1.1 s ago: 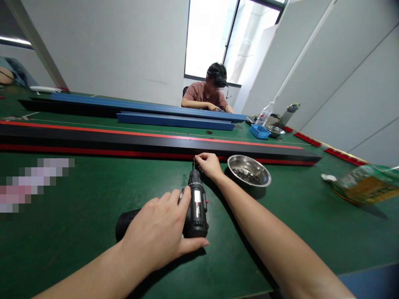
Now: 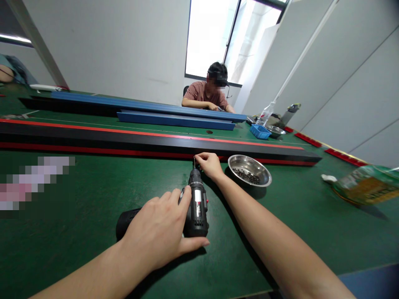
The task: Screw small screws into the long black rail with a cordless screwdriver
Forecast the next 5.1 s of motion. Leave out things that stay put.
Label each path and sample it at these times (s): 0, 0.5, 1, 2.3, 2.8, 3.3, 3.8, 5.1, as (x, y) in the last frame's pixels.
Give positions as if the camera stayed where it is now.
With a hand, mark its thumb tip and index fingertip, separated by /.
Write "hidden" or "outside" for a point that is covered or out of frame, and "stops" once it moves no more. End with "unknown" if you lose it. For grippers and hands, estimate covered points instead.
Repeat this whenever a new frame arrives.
black cordless screwdriver: (192, 212) (193, 212) (192, 212) (193, 211) (192, 204) (191, 204) (192, 208) (191, 208)
left hand: (205, 239)/(192, 191) (205, 238)/(192, 191) (205, 238)/(192, 191) (206, 238)/(192, 191) (206, 230)/(191, 187) (204, 230)/(190, 187) (203, 234)/(191, 191) (203, 234)/(191, 192)
right hand: (196, 157)/(193, 159) (196, 157)/(193, 159) (196, 157)/(193, 159) (200, 154)/(195, 156) (204, 151)/(196, 157) (202, 150)/(195, 154) (235, 155)/(237, 162) (232, 156)/(237, 163)

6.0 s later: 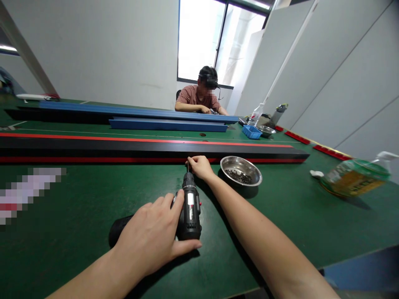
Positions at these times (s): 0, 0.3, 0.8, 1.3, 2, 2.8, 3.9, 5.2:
small dark screw: hidden hidden hidden hidden hidden hidden (200, 155) (189, 160)
right hand: (188, 158)/(185, 165) (187, 158)/(185, 165) (191, 154)/(186, 160) (193, 154)/(188, 161) (207, 140)/(205, 149) (232, 180)/(232, 178) (200, 155)/(203, 161) (189, 160)/(187, 163)

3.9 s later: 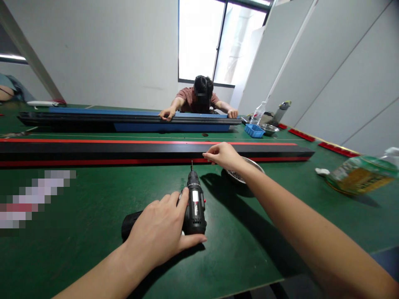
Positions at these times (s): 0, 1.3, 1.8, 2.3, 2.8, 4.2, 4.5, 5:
small dark screw: (203, 155) (193, 161) (192, 161) (192, 161) hidden hidden hidden hidden
right hand: (203, 155)/(207, 161) (193, 160)/(191, 163) (194, 161)/(190, 164) (194, 158)/(190, 161) (195, 158)/(192, 162) (195, 159)/(192, 163) (196, 159)/(192, 163) (212, 145)/(213, 154)

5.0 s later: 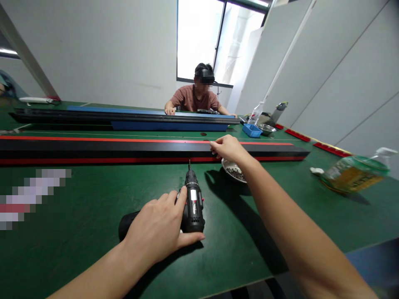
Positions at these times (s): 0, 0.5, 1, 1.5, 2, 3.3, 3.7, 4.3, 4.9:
small dark screw: hidden hidden hidden hidden (230, 161) (189, 160) stops
right hand: (210, 144)/(211, 153) (229, 162)/(234, 167) (234, 179)/(234, 178) (229, 170)/(234, 170) (226, 163)/(233, 166) (188, 159)/(188, 161) (191, 157)/(188, 162) stops

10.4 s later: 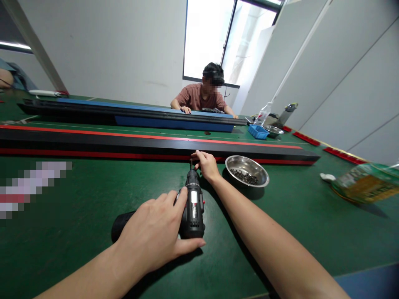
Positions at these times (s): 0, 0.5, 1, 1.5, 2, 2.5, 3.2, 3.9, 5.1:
right hand: (196, 150)/(190, 157) (196, 150)/(190, 157) (194, 151)/(189, 158) (193, 152)/(189, 158) (199, 151)/(193, 157) (200, 152)/(194, 157) (230, 147)/(230, 156) (241, 183)/(239, 179) (227, 157)/(234, 163)

